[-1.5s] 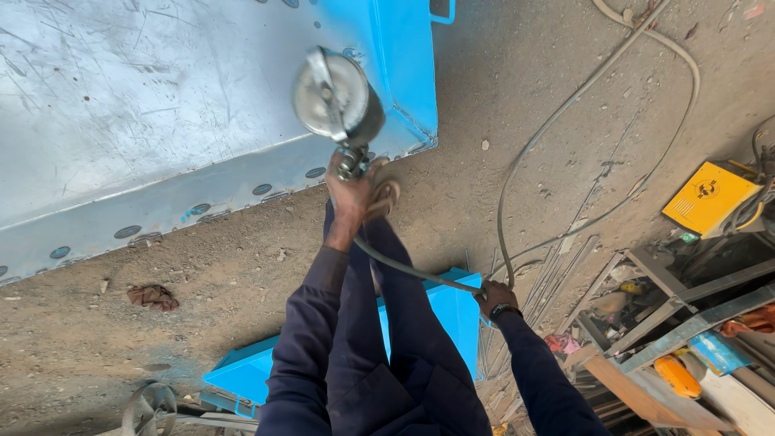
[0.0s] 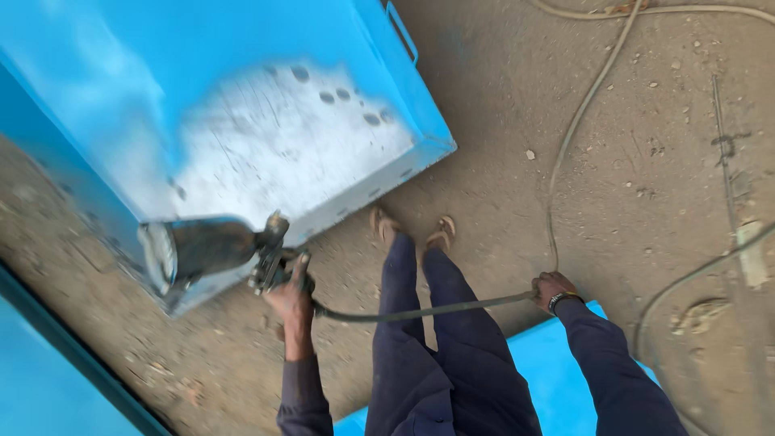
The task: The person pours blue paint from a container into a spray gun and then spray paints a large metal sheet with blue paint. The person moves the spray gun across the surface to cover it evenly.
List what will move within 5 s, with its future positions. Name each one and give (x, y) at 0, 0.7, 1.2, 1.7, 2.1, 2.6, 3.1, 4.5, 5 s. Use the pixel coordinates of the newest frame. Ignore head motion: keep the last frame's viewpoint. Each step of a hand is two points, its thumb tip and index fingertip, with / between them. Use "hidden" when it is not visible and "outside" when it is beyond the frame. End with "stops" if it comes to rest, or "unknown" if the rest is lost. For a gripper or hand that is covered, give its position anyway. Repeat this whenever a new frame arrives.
metal spray gun with paint cup: (224, 252) (196, 270) (92, 336) (218, 234) (300, 176) (300, 162) (296, 150) (310, 164) (278, 167)
long grey air hose: (553, 254) (484, 375) (344, 418) (377, 397) (357, 363) (354, 357) stops
left hand: (306, 256)/(294, 254) (260, 307)/(249, 296) (191, 364)/(180, 356) (251, 277)/(245, 268) (303, 215)/(297, 210) (305, 200)/(302, 190) (307, 189)/(303, 180) (311, 201)/(308, 189) (284, 207)/(279, 197)
right hand: (530, 298)/(533, 287) (428, 395)/(442, 405) (346, 431)/(358, 431) (334, 403)/(343, 402) (306, 378)/(314, 382) (309, 368)/(316, 375) (309, 365)/(317, 373) (305, 366)/(312, 374) (303, 370)/(312, 374)

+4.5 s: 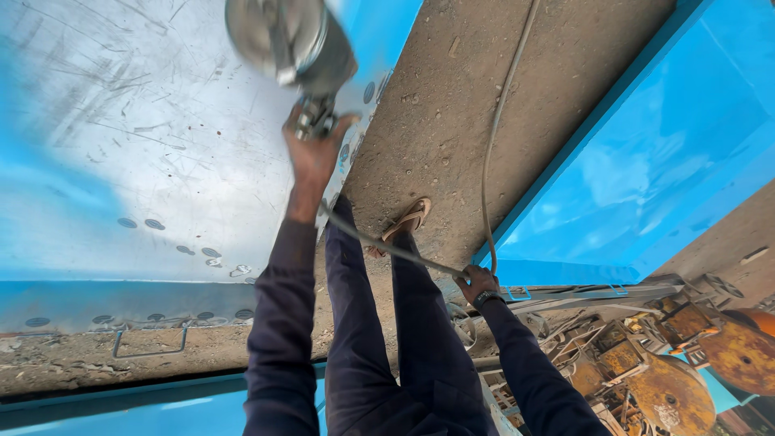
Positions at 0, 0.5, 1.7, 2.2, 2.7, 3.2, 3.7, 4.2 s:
metal spray gun with paint cup: (305, 58) (257, 104) (293, 184) (247, 266) (265, 221) (219, 290) (225, 246) (210, 300)
long grey air hose: (488, 230) (492, 230) (490, 247) (486, 259) (485, 259) (431, 294) (454, 285) (419, 295)
left hand: (358, 118)/(333, 102) (319, 155)/(298, 146) (328, 212)/(308, 203) (302, 287)/(285, 284) (303, 241)/(285, 236) (265, 320)/(250, 310) (259, 252)/(243, 246) (254, 327)/(238, 318)
right hand: (455, 277)/(465, 277) (456, 282)/(465, 278) (459, 283)/(467, 277) (448, 306)/(454, 299) (452, 294)/(461, 289) (400, 338)/(402, 328) (417, 320)/(424, 314) (387, 343)/(390, 334)

